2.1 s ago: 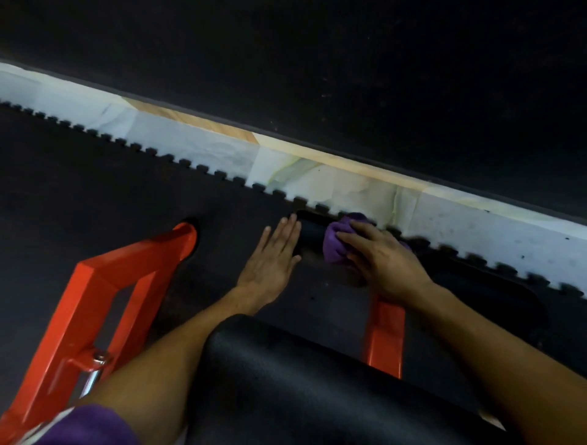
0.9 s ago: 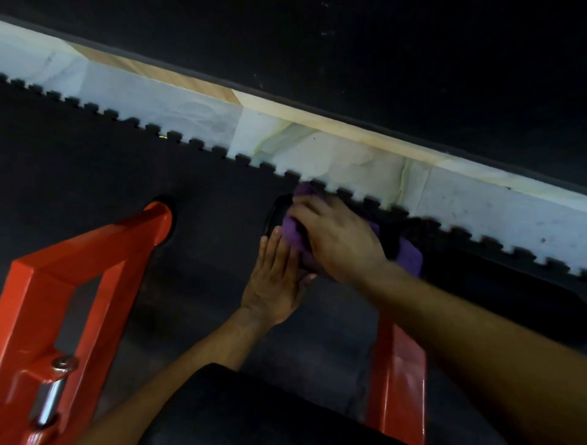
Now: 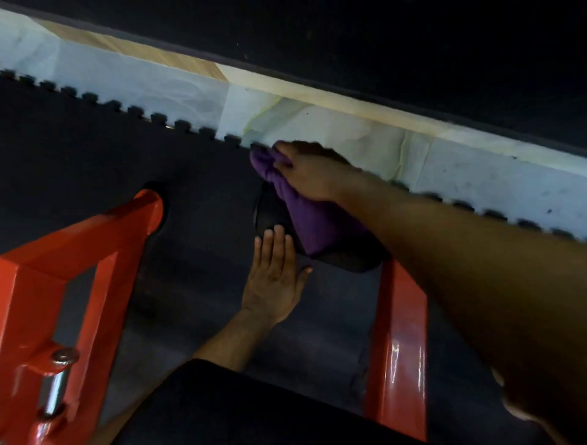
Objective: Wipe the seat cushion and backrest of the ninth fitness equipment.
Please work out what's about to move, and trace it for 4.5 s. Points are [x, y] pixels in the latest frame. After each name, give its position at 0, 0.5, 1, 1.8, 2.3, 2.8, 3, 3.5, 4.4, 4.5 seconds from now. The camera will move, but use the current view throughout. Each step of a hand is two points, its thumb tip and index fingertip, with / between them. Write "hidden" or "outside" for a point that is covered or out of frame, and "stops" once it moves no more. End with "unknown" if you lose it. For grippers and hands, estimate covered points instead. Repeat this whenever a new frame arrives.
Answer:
purple cleaning cloth: [310, 213] [398, 246] [335, 223] [422, 271] hidden hidden hidden hidden hidden hidden
left hand: [305, 261]/[280, 229] [288, 265]/[280, 226] [307, 264]/[293, 223] [286, 302]/[298, 258] [331, 185]/[374, 57] unknown
right hand: [275, 162]/[276, 155] [369, 188]/[371, 199] [328, 224]/[315, 193] [419, 231]/[404, 219] unknown

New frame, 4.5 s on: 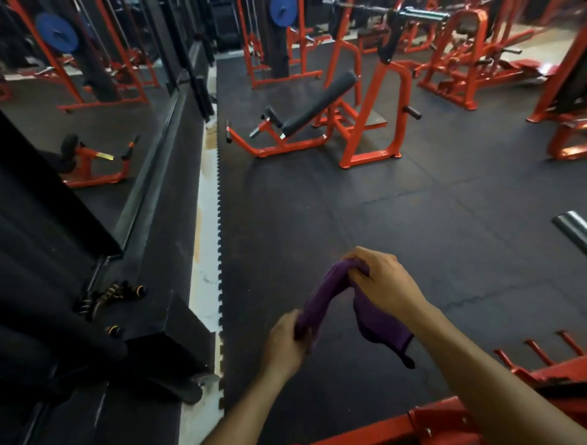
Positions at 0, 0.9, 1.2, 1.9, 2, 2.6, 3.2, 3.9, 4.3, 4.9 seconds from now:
purple cleaning cloth: [344, 286] [327, 261] [299, 221] [344, 193] [363, 181] [397, 147] [430, 94] [410, 153] [418, 136] [420, 93]
left hand: [307, 330]/[309, 325] [317, 250]/[322, 246] [298, 215]/[302, 204] [344, 172]/[339, 174] [360, 164]/[357, 165] [389, 141]/[395, 131] [430, 74]/[430, 68] [409, 139]/[412, 146] [410, 130]/[417, 125] [413, 82]/[422, 74]
right hand: [358, 269]/[348, 265] [337, 250]/[332, 235] [326, 219]/[320, 213] [377, 184]/[373, 176] [390, 175]/[387, 168] [420, 133]/[419, 129] [458, 80]/[470, 67] [418, 145]/[429, 143] [437, 133]/[438, 118] [445, 98]/[441, 82]

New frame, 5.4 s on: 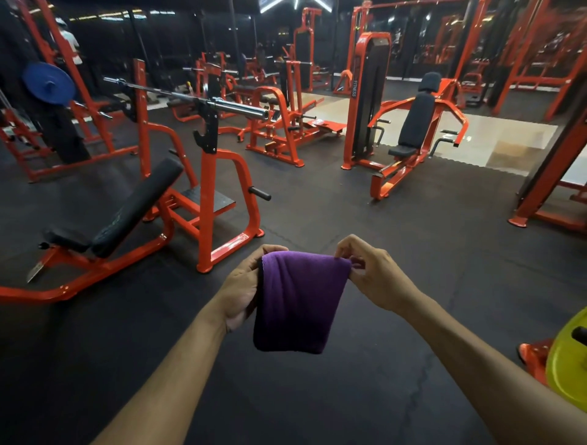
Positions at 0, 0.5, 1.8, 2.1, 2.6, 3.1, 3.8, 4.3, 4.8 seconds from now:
purple cleaning cloth: [298, 299] [286, 286] [208, 232] [173, 225] [109, 220] [81, 202] [33, 203] [38, 203] [40, 229]
left hand: [275, 265]/[288, 256] [251, 259]/[276, 262] [179, 201]/[179, 210] [141, 209]/[144, 208] [74, 208]/[75, 208] [24, 214]/[14, 216] outside outside [44, 238]/[34, 237]
right hand: [340, 266]/[340, 260] [316, 243]/[297, 250] [211, 213]/[208, 208] [175, 202]/[170, 202] [100, 193]/[98, 200] [81, 182]/[79, 187] [28, 195]/[33, 193] [36, 199]/[42, 198] [40, 231]/[42, 230]

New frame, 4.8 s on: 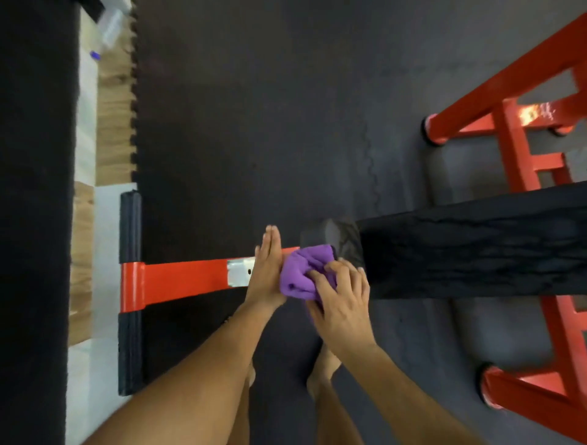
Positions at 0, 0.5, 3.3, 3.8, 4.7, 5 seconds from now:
purple cleaning cloth: [307, 272] [300, 236] [355, 275] [354, 246] [364, 288] [364, 227]
left hand: [296, 262]/[274, 228] [298, 266]/[291, 240] [315, 243]/[302, 217] [315, 244]/[305, 217] [341, 239]/[334, 211] [341, 237]/[334, 209]
right hand: [308, 295]/[312, 278] [305, 222]/[304, 199] [362, 261]/[362, 248] [353, 236]/[352, 217] [369, 283]/[368, 267] [363, 234]/[359, 221]

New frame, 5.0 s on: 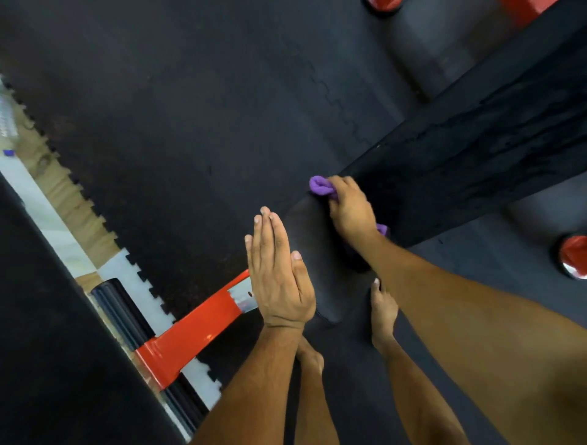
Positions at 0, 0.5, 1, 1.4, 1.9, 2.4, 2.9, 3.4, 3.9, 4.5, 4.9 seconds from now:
purple cleaning cloth: [330, 195] [324, 198] [279, 229] [309, 204] [349, 212] [381, 254] [437, 331] [442, 338] [361, 188] [369, 188] [419, 242]
left hand: [291, 247]/[268, 214] [312, 286]/[323, 253] [313, 286]/[323, 253] [310, 288]/[322, 252] [312, 287]/[321, 258] [313, 288]/[320, 258] [317, 290]/[318, 268] [347, 259]/[336, 253] [341, 253]/[333, 260] [339, 251]/[330, 259] [346, 252]/[333, 228]
right hand: [332, 204]/[322, 190] [310, 186]/[311, 188] [251, 226]/[253, 231] [279, 203]/[282, 207] [322, 190]/[323, 198] [362, 230]/[354, 230] [429, 293]/[426, 295] [444, 302]/[442, 303] [344, 194]/[332, 172] [344, 204]/[331, 196] [415, 263]/[396, 261]

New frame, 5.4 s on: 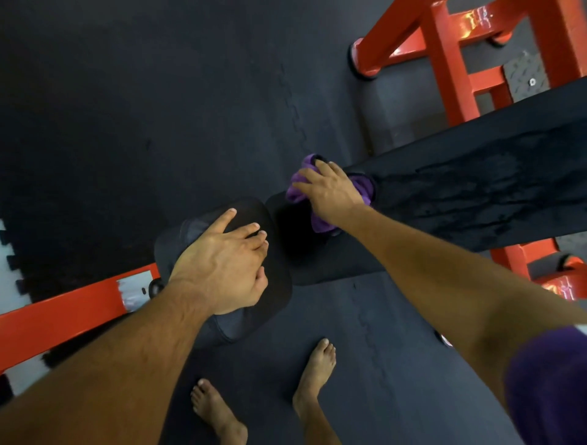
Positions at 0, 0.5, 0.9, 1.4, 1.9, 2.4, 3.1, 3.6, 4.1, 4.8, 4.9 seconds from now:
purple cleaning cloth: [326, 197] [342, 192] [309, 203] [352, 170] [301, 194] [323, 182] [327, 182] [312, 187] [313, 335] [371, 275] [330, 280]
left hand: [262, 266]/[259, 241] [261, 267]/[257, 246] [259, 267]/[254, 249] [260, 267]/[253, 250] [260, 266]/[253, 252] [261, 265]/[254, 251] [257, 264]/[253, 251] [257, 262]/[254, 249] stops
right hand: [319, 195]/[302, 179] [349, 197]/[332, 182] [286, 195]/[285, 184] [330, 171]/[325, 171] [271, 192]/[269, 193] [298, 179]/[296, 183] [296, 179]/[291, 185] [279, 168]/[266, 168] [334, 320]/[331, 314] [404, 271]/[407, 263] [361, 277]/[365, 271]

